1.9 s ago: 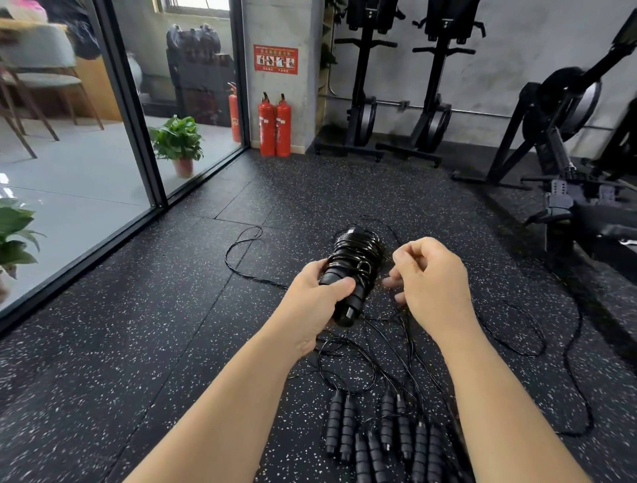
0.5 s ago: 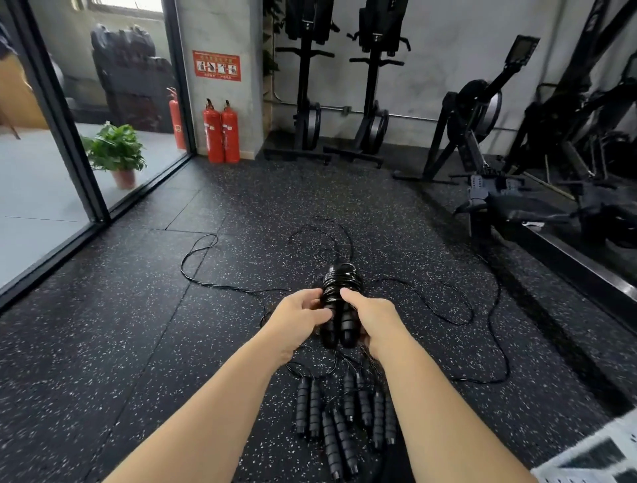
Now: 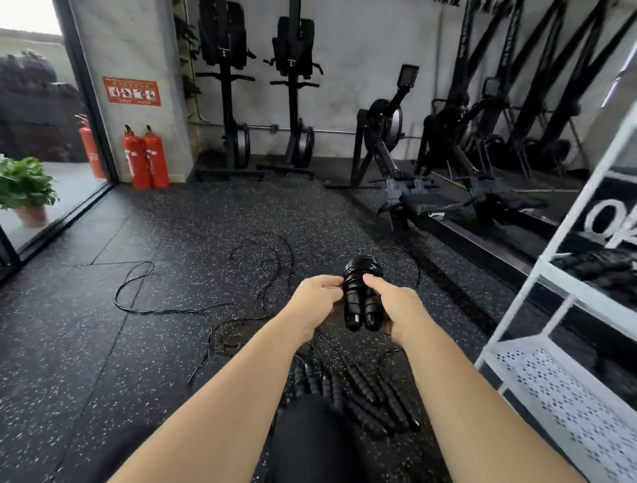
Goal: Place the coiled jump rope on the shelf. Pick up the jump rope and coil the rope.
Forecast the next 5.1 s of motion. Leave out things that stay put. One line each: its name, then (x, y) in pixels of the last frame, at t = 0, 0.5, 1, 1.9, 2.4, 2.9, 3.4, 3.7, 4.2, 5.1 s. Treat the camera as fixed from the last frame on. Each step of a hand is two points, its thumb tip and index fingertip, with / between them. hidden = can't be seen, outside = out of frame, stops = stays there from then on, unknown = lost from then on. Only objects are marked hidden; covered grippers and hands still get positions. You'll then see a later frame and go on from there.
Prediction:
black jump rope with foam handles: (363, 292) (449, 295) (503, 325) (522, 360) (511, 361) (512, 360) (516, 357) (516, 357) (516, 357) hidden
left hand: (338, 297)/(347, 285) (438, 298)/(438, 282) (493, 316)/(491, 304) (509, 341)/(511, 334) (495, 341)/(498, 336) (492, 339)/(498, 333) (468, 303)/(466, 296) (404, 275)/(411, 267) (271, 282)/(285, 274) (260, 365)/(258, 363)
right hand: (361, 278)/(365, 291) (465, 278)/(472, 296) (525, 302)/(532, 327) (538, 345)/(539, 366) (528, 348)/(526, 369) (510, 346)/(522, 371) (489, 334)/(486, 336) (425, 306)/(424, 308) (333, 302)/(335, 305) (292, 343)/(289, 343)

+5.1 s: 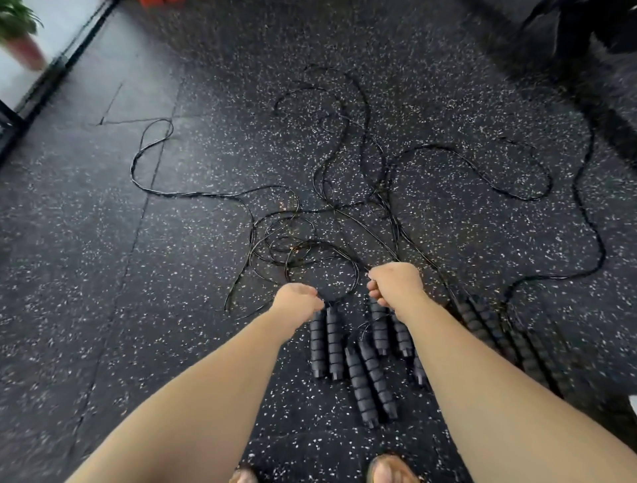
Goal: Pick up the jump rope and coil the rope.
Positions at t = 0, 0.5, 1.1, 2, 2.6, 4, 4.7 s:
black jump rope with foam handles: (326, 344) (330, 340) (291, 338) hidden hidden hidden hidden
left hand: (320, 307)/(316, 298) (346, 325)/(307, 312) (310, 321)/(281, 309) unknown
right hand: (374, 279)/(369, 281) (364, 282)/(357, 282) (354, 269)/(347, 270) (274, 269)/(251, 262) unknown

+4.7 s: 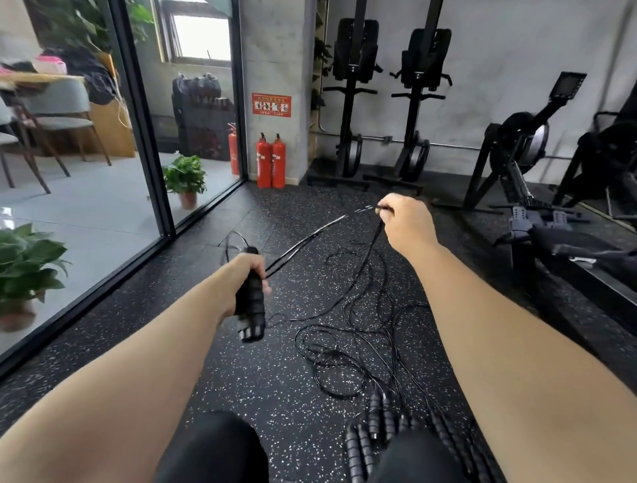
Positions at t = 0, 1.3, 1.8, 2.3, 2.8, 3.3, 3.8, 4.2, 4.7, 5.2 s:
black jump rope with foam handles: (251, 295) (311, 311) (345, 317) (335, 295) (333, 286) (333, 293) (305, 291) (302, 301) (336, 325) (330, 298)
left hand: (269, 281)/(264, 278) (325, 321)/(316, 299) (359, 327)/(358, 285) (347, 295)/(334, 296) (350, 288)/(338, 281) (355, 302)/(345, 284) (307, 303)/(296, 286) (302, 310)/(296, 293) (332, 322)/(347, 305) (335, 311)/(330, 285)
right hand: (387, 208)/(380, 209) (349, 272)/(357, 300) (378, 261)/(374, 282) (372, 249)/(367, 270) (345, 273)/(348, 282) (332, 284)/(325, 289) (341, 278)/(359, 295) (324, 290)/(343, 300) (340, 273)/(362, 295) (346, 306)/(342, 303)

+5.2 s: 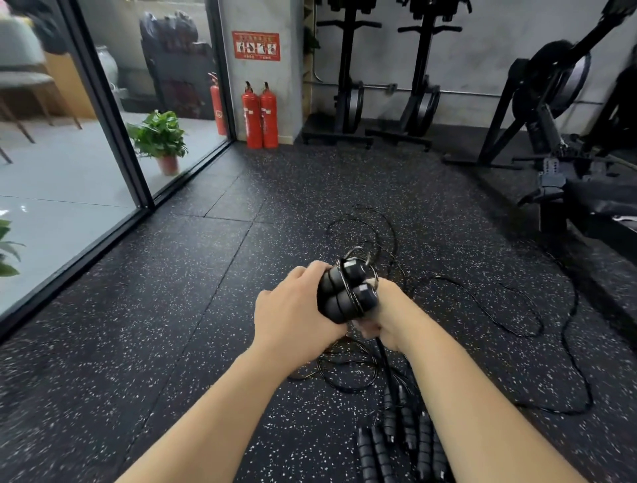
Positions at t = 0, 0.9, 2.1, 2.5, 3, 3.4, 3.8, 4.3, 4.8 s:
black jump rope with foam handles: (335, 297) (260, 280) (345, 325) (312, 286) (269, 282) (315, 325) (356, 344) (358, 329) (299, 276)
left hand: (344, 318)/(336, 279) (263, 286)/(248, 275) (344, 344)/(350, 304) (320, 317)/(308, 289) (278, 293)/(261, 285) (310, 322)/(312, 303) (342, 345)/(344, 332) (357, 344)/(357, 316) (313, 301)/(291, 296)
right hand: (359, 304)/(354, 304) (290, 298)/(321, 323) (350, 273)/(363, 305) (347, 274)/(354, 310) (295, 301)/(315, 323) (303, 275)/(346, 303) (333, 275)/(378, 302) (339, 279)/(358, 302) (340, 280)/(350, 322)

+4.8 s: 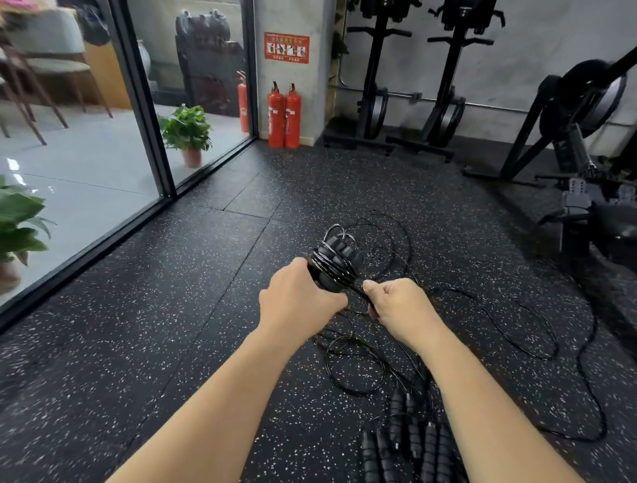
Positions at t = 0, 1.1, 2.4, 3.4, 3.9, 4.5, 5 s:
black jump rope with foam handles: (326, 271) (378, 337) (315, 257) (359, 317) (374, 333) (392, 328) (383, 276)
left hand: (340, 296)/(318, 290) (374, 340)/(381, 306) (326, 286)/(316, 259) (353, 314)/(346, 292) (367, 338)/(368, 321) (374, 357)/(393, 313) (375, 327)/(372, 302)
right hand: (366, 279)/(373, 321) (359, 264)/(405, 296) (370, 282)/(381, 318) (344, 283)/(361, 302) (371, 289)/(399, 302) (381, 285)/(380, 311) (396, 280)/(391, 289)

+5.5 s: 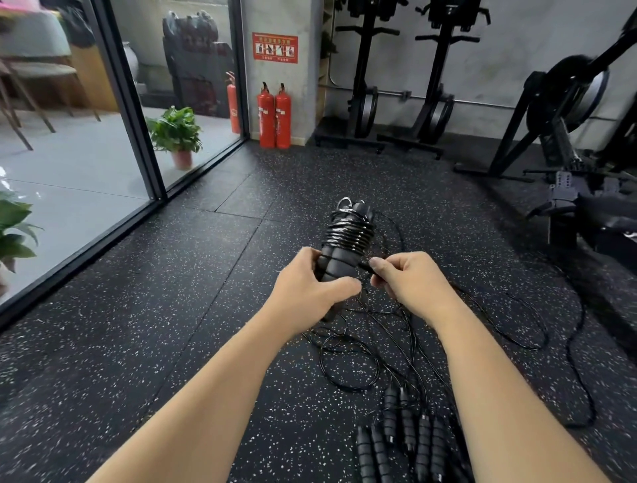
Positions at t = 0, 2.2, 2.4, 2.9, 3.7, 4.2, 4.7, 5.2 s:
black jump rope with foam handles: (341, 254) (356, 250) (323, 228) (292, 235) (310, 240) (321, 262) (322, 253) (293, 250)
left hand: (357, 282)/(336, 267) (353, 295)/(354, 235) (330, 271)/(320, 222) (300, 269)/(282, 235) (296, 260)/(288, 225) (322, 302)/(318, 258) (328, 285)/(337, 257) (300, 271)/(309, 257)
right hand: (371, 256)/(373, 287) (373, 260)/(378, 295) (366, 270)/(384, 291) (335, 278)/(325, 268) (299, 262)/(299, 272) (314, 265)/(319, 264) (308, 258)/(322, 233) (320, 264)/(326, 225)

